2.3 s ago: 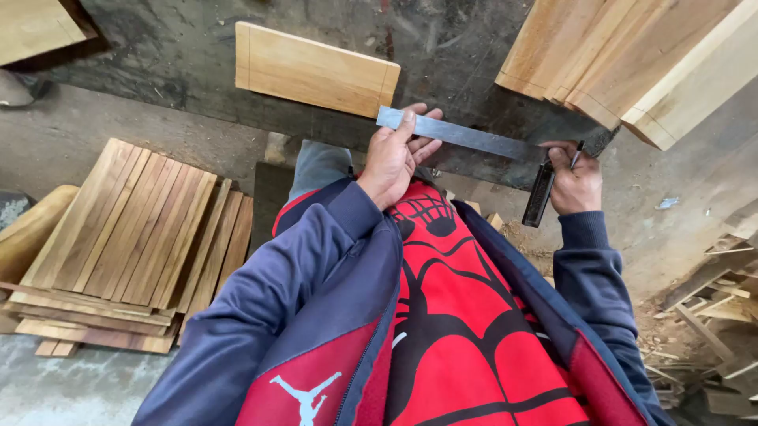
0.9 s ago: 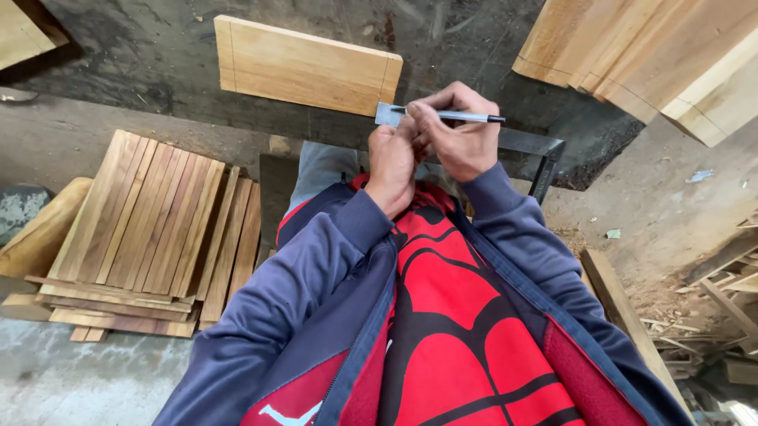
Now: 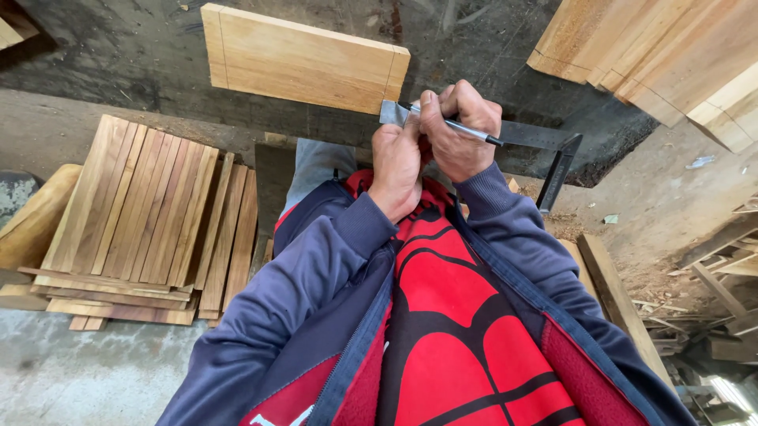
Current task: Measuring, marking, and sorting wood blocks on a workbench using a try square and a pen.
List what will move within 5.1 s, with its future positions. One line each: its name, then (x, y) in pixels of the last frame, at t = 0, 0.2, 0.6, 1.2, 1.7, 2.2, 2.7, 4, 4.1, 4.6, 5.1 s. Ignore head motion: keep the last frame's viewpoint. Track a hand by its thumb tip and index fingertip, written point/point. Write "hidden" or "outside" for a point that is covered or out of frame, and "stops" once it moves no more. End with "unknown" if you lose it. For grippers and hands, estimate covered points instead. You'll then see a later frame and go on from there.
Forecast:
steel try square with dark handle: (512, 133) (511, 134) (477, 142) (383, 67) (398, 58) (404, 55) (405, 47) (618, 176) stops
silver and black pen: (456, 125) (457, 126) (546, 140) (415, 152) (412, 147) (414, 148) (474, 138) (644, 200) (752, 226) outside hidden
light wood block: (304, 59) (304, 59) (304, 59) (304, 59) (304, 59) (304, 59) (304, 59) outside outside outside outside
left hand: (424, 116)/(422, 137) (427, 111)/(422, 134) (421, 113)/(440, 108) (393, 149)/(374, 28) (364, 150)/(384, 95) (365, 145)/(392, 90) (355, 138)/(391, 95) (577, 101)/outside (680, 63)/outside outside unknown
right hand: (429, 88)/(443, 123) (429, 88)/(443, 123) (514, 95)/(517, 120) (380, 143)/(379, 130) (389, 123)/(375, 131) (393, 123)/(377, 130) (470, 97)/(465, 96) (645, 167)/(650, 170) outside outside outside

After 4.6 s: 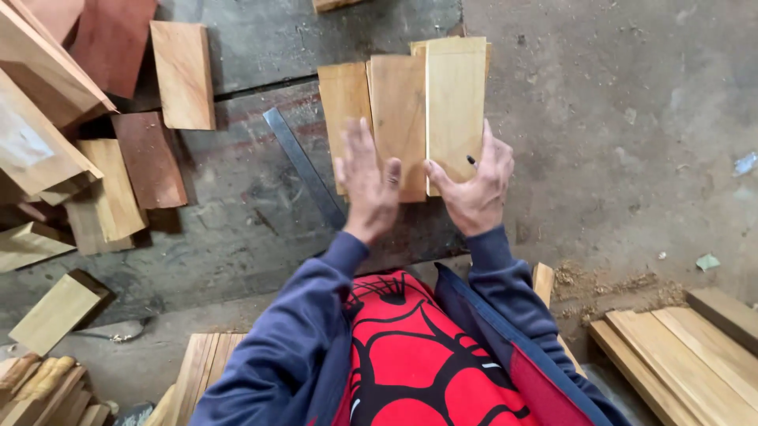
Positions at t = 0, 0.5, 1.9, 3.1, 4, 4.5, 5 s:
steel try square with dark handle: (311, 180) (311, 180) (194, 235) (262, 241) (337, 190) (339, 204) (195, 238)
silver and black pen: (473, 162) hidden (347, 227) (368, 241) (361, 246) (367, 240) (374, 232)
light wood block: hidden outside outside (348, 120) (347, 134) stops
light wood block: hidden hidden hidden hidden outside (261, 11) (208, 240)
left hand: (396, 162)/(362, 122) outside (249, 292)/(245, 284) (344, 148)/(313, 137) outside (199, 10)/outside (153, 261)/(140, 254)
right hand: (426, 165)/(488, 123) (511, 202)/(533, 185) (333, 232)/(346, 222) (353, 242)/(361, 235) (357, 253)/(367, 239) (358, 247)/(363, 234) (362, 229)/(357, 226)

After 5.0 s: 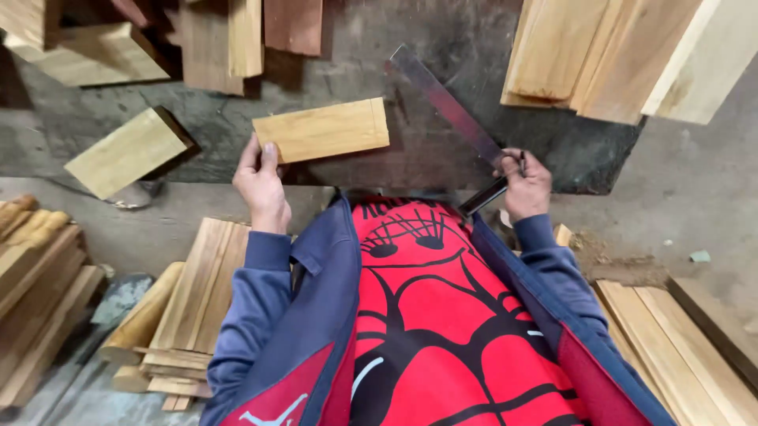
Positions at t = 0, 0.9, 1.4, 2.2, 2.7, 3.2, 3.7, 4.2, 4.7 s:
steel try square with dark handle: (457, 118) (490, 147) (484, 141) (500, 146) (516, 150) (513, 145) (500, 142) (513, 145) (528, 144)
silver and black pen: (522, 163) (555, 189) (552, 177) hidden hidden hidden (553, 160) hidden hidden
light wood block: (322, 130) (314, 135) (319, 136) (465, 66) (608, 25) stops
left hand: (272, 140)/(257, 129) (369, 111)/(360, 88) (299, 165)/(243, 163) (511, 83)/(458, 27) outside outside outside (582, 10)/outside (697, 14)/outside
right hand: (507, 157)/(504, 153) (538, 183)/(536, 181) (534, 176)/(531, 170) (540, 161)/(541, 160) (552, 162)/(552, 154) (556, 160)/(550, 154) (549, 158)/(548, 163) (554, 162)/(554, 155) (562, 153)/(562, 166)

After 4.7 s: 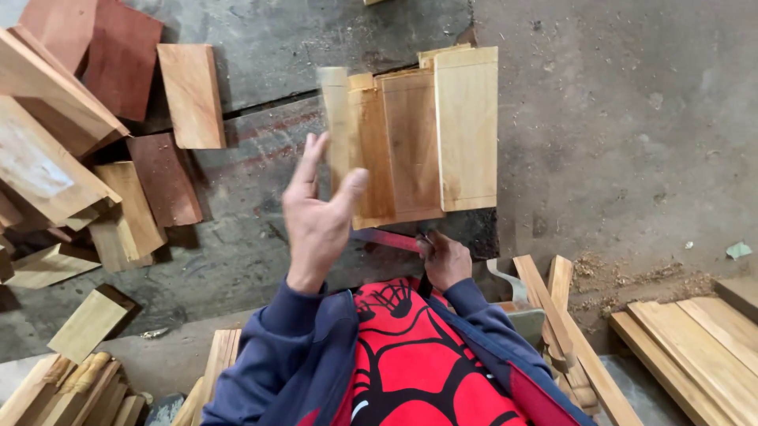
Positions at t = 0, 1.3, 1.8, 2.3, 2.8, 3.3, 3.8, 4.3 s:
steel try square with dark handle: (388, 239) (392, 241) (390, 240) (379, 231) (367, 248) (333, 260) (376, 230) (388, 240)
silver and black pen: hidden hidden hidden hidden (426, 242) (399, 242) hidden hidden
light wood block: (339, 140) (362, 162) stops
pale wood block: hidden outside (331, 35) (292, 236) (239, 256) (239, 256) (231, 237) (408, 142)
left hand: (362, 174)/(325, 130) outside (382, 110)/(280, 51) (267, 296)/(244, 248) (264, 306)/(264, 296) (285, 278)/(300, 275) (214, 292)/(166, 280) (423, 168)/(377, 153)
right hand: (419, 240)/(427, 249) (425, 246)/(430, 249) (419, 243)/(429, 250) (419, 237)/(433, 243) (415, 246)/(422, 253) (386, 245)/(395, 248) (428, 227)/(443, 235) (421, 235)/(427, 235)

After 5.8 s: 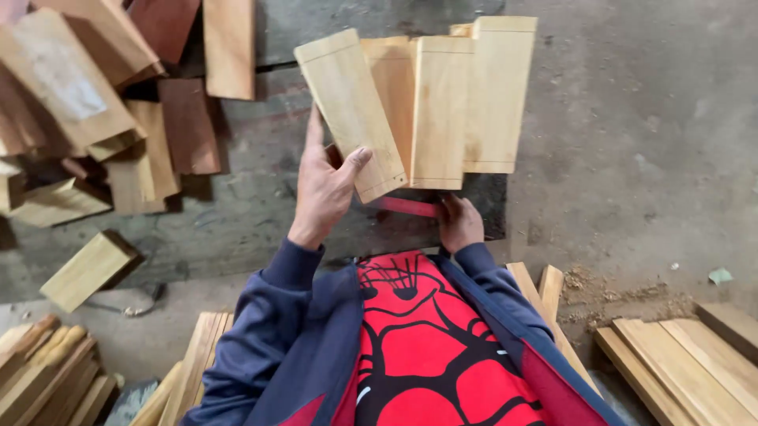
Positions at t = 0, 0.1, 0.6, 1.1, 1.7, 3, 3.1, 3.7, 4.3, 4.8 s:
steel try square with dark handle: (400, 206) (400, 205) (404, 209) (397, 206) (396, 212) (336, 237) (301, 242) (240, 251) (236, 245) (205, 249)
silver and black pen: hidden hidden hidden hidden (458, 221) (381, 235) (345, 235) (301, 223) (291, 214) (285, 242)
pale wood block: (352, 116) (378, 112) (388, 139) stops
reddish wood block: hidden hidden outside outside (214, 245) (194, 258) (187, 261) (176, 257) stops
left hand: (374, 144)/(319, 94) (380, 141)/(348, 95) outside outside (256, 247)/(272, 261) (195, 269)/(178, 270) (189, 273)/(176, 275) (172, 279)/(165, 271) (169, 278)/(167, 270) (209, 292)/(197, 260)
right hand: (436, 206)/(441, 196) (436, 206)/(440, 198) (442, 209)/(443, 211) (437, 211)/(444, 214) (445, 223)/(452, 231) (368, 234)/(375, 244) (334, 233)/(340, 242) (295, 226)/(297, 228) (287, 219)/(293, 223) (277, 245)/(281, 248)

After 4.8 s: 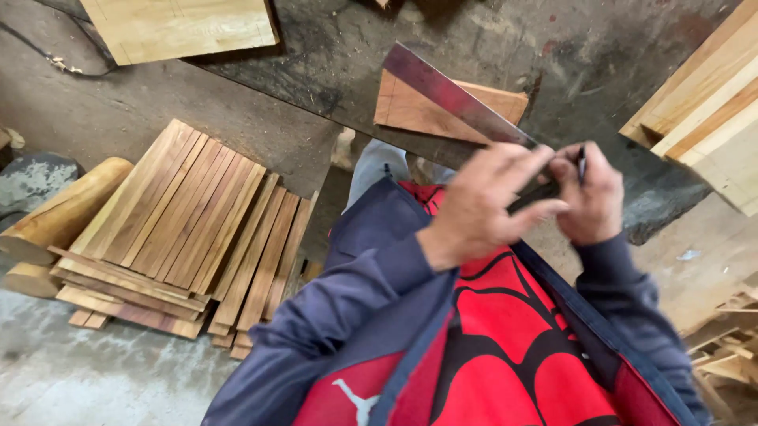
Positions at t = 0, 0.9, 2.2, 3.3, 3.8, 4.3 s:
steel try square with dark handle: (474, 112) (649, 168) (567, 197) (571, 193) (573, 193) (551, 181)
silver and black pen: (582, 167) (670, 252) (609, 215) (618, 212) (622, 212) (619, 198)
reddish wood block: (444, 112) (475, 103) (485, 95) stops
left hand: (561, 209)/(549, 148) (502, 73)/(413, 122) (536, 175)/(535, 164) (534, 161)/(540, 164) (532, 159)/(531, 170) (530, 160)/(530, 168)
right hand: (560, 162)/(560, 167) (668, 241)/(663, 236) (599, 201)/(598, 219) (607, 203)/(605, 220) (611, 202)/(609, 221) (623, 182)/(595, 177)

